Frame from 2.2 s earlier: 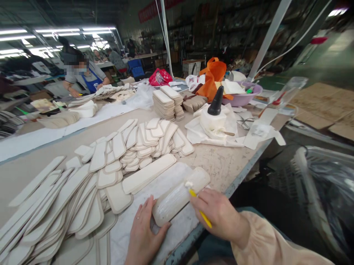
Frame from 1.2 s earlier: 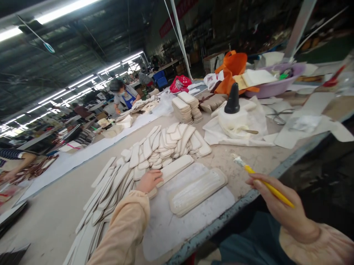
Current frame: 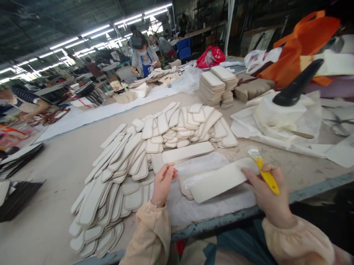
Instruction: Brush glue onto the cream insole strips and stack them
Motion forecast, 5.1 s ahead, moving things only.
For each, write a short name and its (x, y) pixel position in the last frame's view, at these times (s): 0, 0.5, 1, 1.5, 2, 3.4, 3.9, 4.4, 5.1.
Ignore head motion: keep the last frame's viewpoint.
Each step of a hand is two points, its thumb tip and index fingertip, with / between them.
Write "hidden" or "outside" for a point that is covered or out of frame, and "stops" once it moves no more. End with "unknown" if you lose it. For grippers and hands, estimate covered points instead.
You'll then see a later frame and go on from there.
yellow glue brush: (265, 173) (252, 168) (252, 172) (262, 172) (256, 171) (221, 181) (254, 173) (285, 194) (328, 202)
cream insole strip: (224, 180) (211, 174) (213, 176) (210, 179) (210, 178) (210, 180) (214, 177) (245, 191) (268, 185)
beige backing strip: (187, 188) (187, 188) (187, 188) (187, 188) (187, 188) (187, 188) (218, 178) (257, 199) (285, 195)
left hand: (173, 168)/(176, 166) (175, 173)/(181, 176) (185, 183)/(183, 177) (184, 182)/(182, 177) (186, 181)/(181, 177) (187, 182)/(182, 178) unknown
right hand: (247, 172)/(264, 171) (233, 168)/(250, 167) (234, 172)/(249, 170) (247, 172)/(255, 172) (242, 174)/(251, 171) (212, 194)/(217, 184) (242, 183)/(248, 180) (274, 199)/(283, 202) (302, 201)/(313, 199)

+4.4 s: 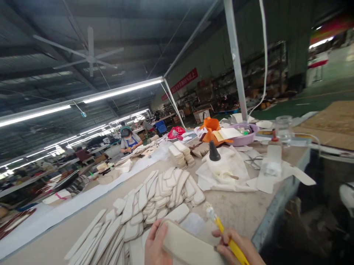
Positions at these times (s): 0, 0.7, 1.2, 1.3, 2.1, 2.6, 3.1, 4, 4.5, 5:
yellow glue brush: (228, 239) (248, 233) (245, 234) (245, 234) (240, 237) (240, 238) (234, 242) (223, 246) (227, 241) (230, 236)
cream insole strip: (194, 247) (207, 231) (204, 232) (204, 232) (210, 242) (211, 245) (188, 235) (190, 240) (149, 212) (136, 208)
beige backing strip: (194, 250) (211, 237) (207, 237) (207, 237) (212, 246) (213, 248) (189, 238) (189, 242) (149, 213) (135, 208)
left hand: (167, 219)/(164, 217) (180, 209)/(183, 204) (178, 210)/(182, 204) (178, 210)/(182, 205) (196, 220)/(196, 215) (194, 220)/(195, 217) (172, 219)/(170, 215) (167, 221)/(169, 218) (137, 198)/(139, 197) (149, 223)/(148, 213)
right hand: (224, 247)/(229, 247) (235, 240)/(243, 235) (234, 243)/(241, 237) (233, 243)/(241, 237) (230, 247)/(238, 242) (230, 250)/(237, 244) (225, 254)/(233, 248) outside/(222, 254) unknown

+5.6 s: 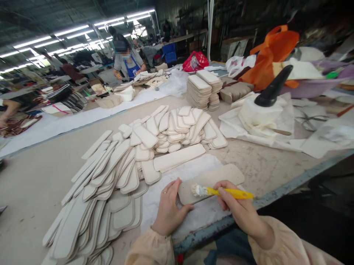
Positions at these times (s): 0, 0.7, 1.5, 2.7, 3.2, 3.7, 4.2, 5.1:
yellow glue brush: (222, 193) (245, 172) (212, 195) (216, 203) (204, 207) (235, 200) (238, 198) (294, 194)
left hand: (190, 206)/(179, 180) (188, 203)/(181, 181) (190, 205)/(179, 180) (190, 205)/(180, 180) (191, 206)/(179, 180) (190, 206)/(180, 180) (189, 207)/(181, 182) (175, 162)/(176, 161)
right hand: (220, 188)/(216, 190) (239, 168)/(239, 171) (210, 190)/(211, 199) (214, 200)/(212, 199) (199, 204)/(197, 208) (231, 200)/(228, 196) (236, 197)/(230, 193) (285, 193)/(280, 187)

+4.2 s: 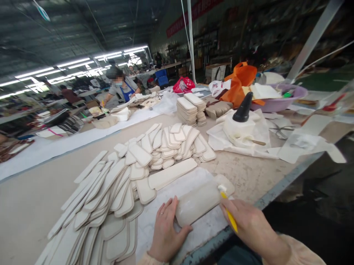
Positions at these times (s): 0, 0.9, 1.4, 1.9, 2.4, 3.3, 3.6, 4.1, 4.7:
yellow glue brush: (227, 208) (272, 199) (274, 195) (265, 201) (249, 191) (240, 185) (236, 184) (238, 183) (238, 182)
cream insole strip: (173, 173) (178, 171) (179, 170) (229, 230) (212, 204) (206, 195) (204, 197) (202, 199) (200, 200)
left hand: (186, 226)/(176, 198) (170, 178)/(170, 177) (166, 172)/(169, 172) (216, 237)/(215, 234) (178, 218)/(177, 212) (178, 209)/(174, 206) stops
right hand: (226, 208)/(221, 204) (264, 199)/(260, 193) (265, 198)/(262, 188) (246, 203)/(260, 198) (234, 191)/(247, 188) (228, 187)/(236, 184) (226, 187)/(234, 185) (227, 185)/(232, 184) (229, 184)/(233, 183)

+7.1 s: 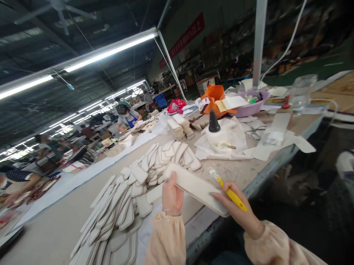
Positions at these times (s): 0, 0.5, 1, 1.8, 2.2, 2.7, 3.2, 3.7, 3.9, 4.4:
yellow glue brush: (229, 191) (236, 191) (234, 191) (232, 192) (231, 192) (224, 189) (213, 187) (178, 217) (185, 212) (212, 196)
cream insole strip: (196, 188) (198, 189) (192, 191) (192, 194) (192, 197) (190, 203) (189, 206) (192, 205) (188, 206) (187, 206)
beige backing strip: (196, 191) (198, 192) (193, 194) (190, 197) (188, 199) (188, 203) (186, 206) (191, 205) (187, 206) (186, 207)
left hand: (175, 172)/(174, 169) (173, 174)/(175, 168) (167, 178)/(170, 171) (178, 188)/(176, 180) (169, 187)/(169, 182) (164, 202)/(166, 201) (167, 210)/(167, 219) stops
right hand: (218, 194)/(226, 193) (224, 195)/(231, 191) (224, 195)/(231, 191) (220, 196)/(229, 190) (218, 196)/(226, 189) (215, 194)/(221, 190) (207, 192)/(210, 190) (175, 235)/(177, 222) (181, 232)/(183, 216) (206, 205)/(208, 198)

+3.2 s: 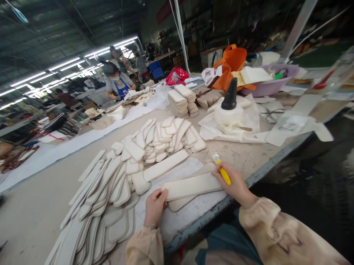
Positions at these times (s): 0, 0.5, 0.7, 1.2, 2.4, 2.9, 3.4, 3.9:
yellow glue brush: (222, 169) (180, 196) (187, 192) (218, 178) (231, 179) (229, 181) (222, 185) (239, 175)
cream insole strip: (192, 186) (193, 185) (189, 186) (189, 186) (195, 180) (189, 178) (187, 178) (127, 141)
beige backing strip: (192, 188) (194, 188) (189, 188) (189, 188) (194, 182) (189, 180) (187, 179) (127, 143)
left hand: (168, 189)/(167, 198) (170, 190)/(166, 199) (169, 190)/(165, 199) (168, 189)/(165, 198) (182, 186)/(183, 187) (184, 176)/(184, 175) (179, 170)/(182, 170) (127, 140)/(123, 139)
right hand: (215, 174)/(218, 172) (177, 214)/(179, 201) (184, 211)/(185, 195) (211, 186)/(214, 179) (224, 185)/(227, 185) (220, 184)/(225, 184) (212, 187)/(217, 186) (228, 175)/(229, 173)

